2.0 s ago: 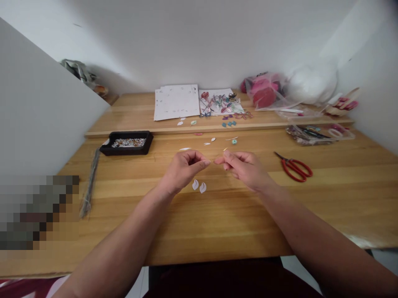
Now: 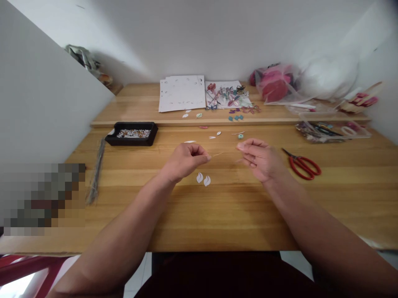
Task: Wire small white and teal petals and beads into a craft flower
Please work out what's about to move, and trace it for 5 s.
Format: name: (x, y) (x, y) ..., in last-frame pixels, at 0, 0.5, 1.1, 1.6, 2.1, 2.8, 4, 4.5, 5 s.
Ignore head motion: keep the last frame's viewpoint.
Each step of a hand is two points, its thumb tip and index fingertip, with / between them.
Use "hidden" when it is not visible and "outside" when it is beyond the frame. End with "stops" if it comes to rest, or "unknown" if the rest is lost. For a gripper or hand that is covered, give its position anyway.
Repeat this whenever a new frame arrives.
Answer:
thin gold thread: (224, 153) (222, 157) (226, 151) (223, 157) (199, 155) (201, 144) hidden hidden hidden
white leaf-shaped petal: (207, 180) (207, 180) (207, 180) (207, 180) (207, 180) (209, 187) (215, 187) stops
left hand: (212, 157)/(204, 161) (221, 160)/(215, 160) (215, 157)/(209, 160) (220, 162)/(214, 161) (206, 146)/(202, 149) (201, 142)/(198, 145) (165, 213)/(185, 201) (178, 206)/(191, 192) (118, 172)/(132, 161)
right hand: (236, 146)/(244, 149) (224, 154)/(233, 159) (235, 145)/(242, 148) (225, 151)/(230, 153) (213, 175)/(209, 172) (210, 184)/(206, 185) (233, 201)/(229, 193) stops

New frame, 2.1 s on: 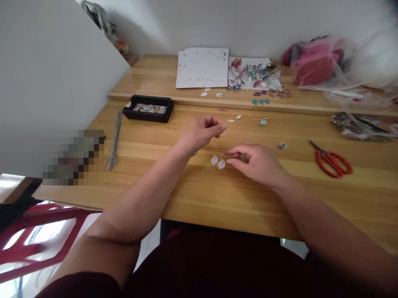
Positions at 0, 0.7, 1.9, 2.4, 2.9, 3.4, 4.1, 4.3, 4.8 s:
thin gold thread: (218, 136) (221, 125) hidden hidden hidden hidden hidden hidden hidden
white leaf-shaped petal: (221, 164) (223, 170) (231, 171) stops
left hand: (227, 127)/(222, 130) (221, 122)/(218, 125) (179, 188)/(197, 180) (191, 184)/(204, 172) (134, 145)/(147, 136) (109, 125)/(120, 124) (109, 124)/(119, 121) (112, 127)/(124, 126) (109, 120)/(118, 119)
right hand: (229, 159)/(225, 156) (225, 168)/(221, 168) (248, 187)/(244, 179) stops

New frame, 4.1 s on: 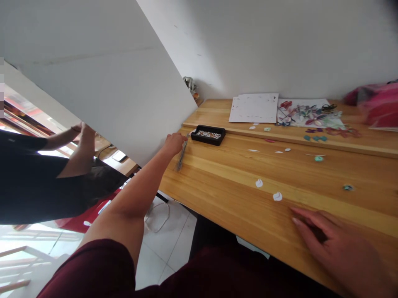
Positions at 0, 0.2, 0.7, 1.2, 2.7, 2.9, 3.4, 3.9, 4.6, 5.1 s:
white leaf-shaped petal: (277, 197) (277, 197) (277, 197) (278, 197) (306, 216) (305, 202) (313, 172) (314, 165) (305, 172) (305, 177)
left hand: (182, 141)/(186, 140) (183, 143)/(188, 144) (183, 139)/(187, 139) (237, 185)/(236, 182) (300, 216)/(286, 212) (310, 204)/(291, 205) (316, 170)/(299, 172) (318, 164)/(303, 166) (307, 172)/(295, 173) (306, 175)/(296, 176)
right hand: (299, 220)/(293, 211) (299, 219)/(292, 211) (298, 219)/(292, 211) (285, 214)/(280, 195) (311, 228)/(294, 222) (309, 215)/(293, 210) (321, 169)/(318, 166) (318, 161)/(314, 167) (311, 164)/(309, 170) (307, 167)/(306, 172)

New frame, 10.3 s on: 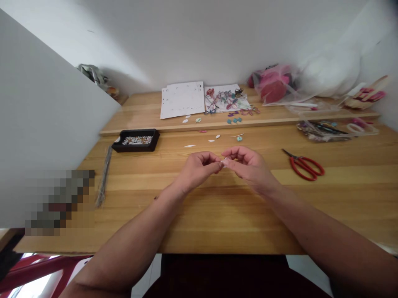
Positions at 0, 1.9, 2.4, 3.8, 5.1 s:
bundle of silver wires: (104, 176) (104, 176) (104, 176) (94, 168) (98, 171)
left hand: (225, 164)/(221, 167) (203, 203)/(199, 203) (103, 183)/(101, 188) (100, 188)/(92, 190) (103, 192)/(96, 190)

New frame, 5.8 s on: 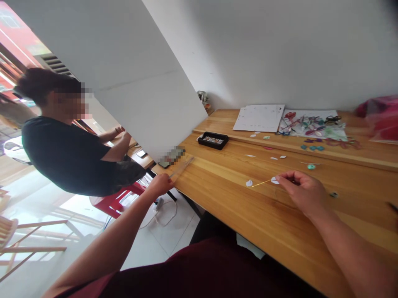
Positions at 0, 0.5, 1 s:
bundle of silver wires: (180, 169) (181, 172) (175, 153)
left hand: (171, 184)/(169, 186) (174, 183)/(170, 189) (176, 162)/(178, 169)

